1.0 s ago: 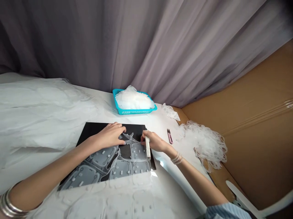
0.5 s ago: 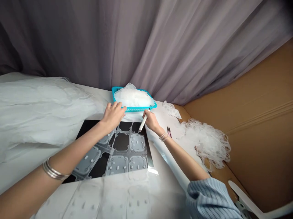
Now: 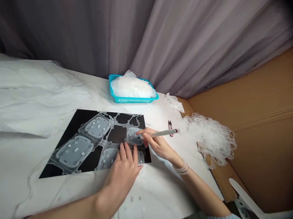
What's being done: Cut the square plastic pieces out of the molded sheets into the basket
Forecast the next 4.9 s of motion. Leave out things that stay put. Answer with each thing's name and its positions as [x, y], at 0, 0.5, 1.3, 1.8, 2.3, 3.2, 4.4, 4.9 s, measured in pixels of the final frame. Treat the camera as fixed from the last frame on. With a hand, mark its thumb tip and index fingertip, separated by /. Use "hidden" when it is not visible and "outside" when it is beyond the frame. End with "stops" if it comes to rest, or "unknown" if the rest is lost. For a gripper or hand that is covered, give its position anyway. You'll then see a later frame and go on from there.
white craft knife: [159, 134] [155, 146] [157, 166] [156, 157] [177, 132] [157, 140] [158, 137] [159, 145]
left hand: [136, 163]/[134, 146] [136, 168]/[135, 149] [135, 169]/[134, 151] [135, 168]/[134, 150] [137, 170]/[136, 149] [132, 170]/[133, 150] [133, 172]/[134, 150] [130, 131]/[136, 122]
right hand: [144, 132]/[138, 135] [140, 147]/[134, 147] [142, 154]/[135, 153] [140, 146]/[132, 143] [163, 123]/[157, 117] [143, 139]/[153, 136] [142, 136]/[151, 135] [143, 138]/[153, 138]

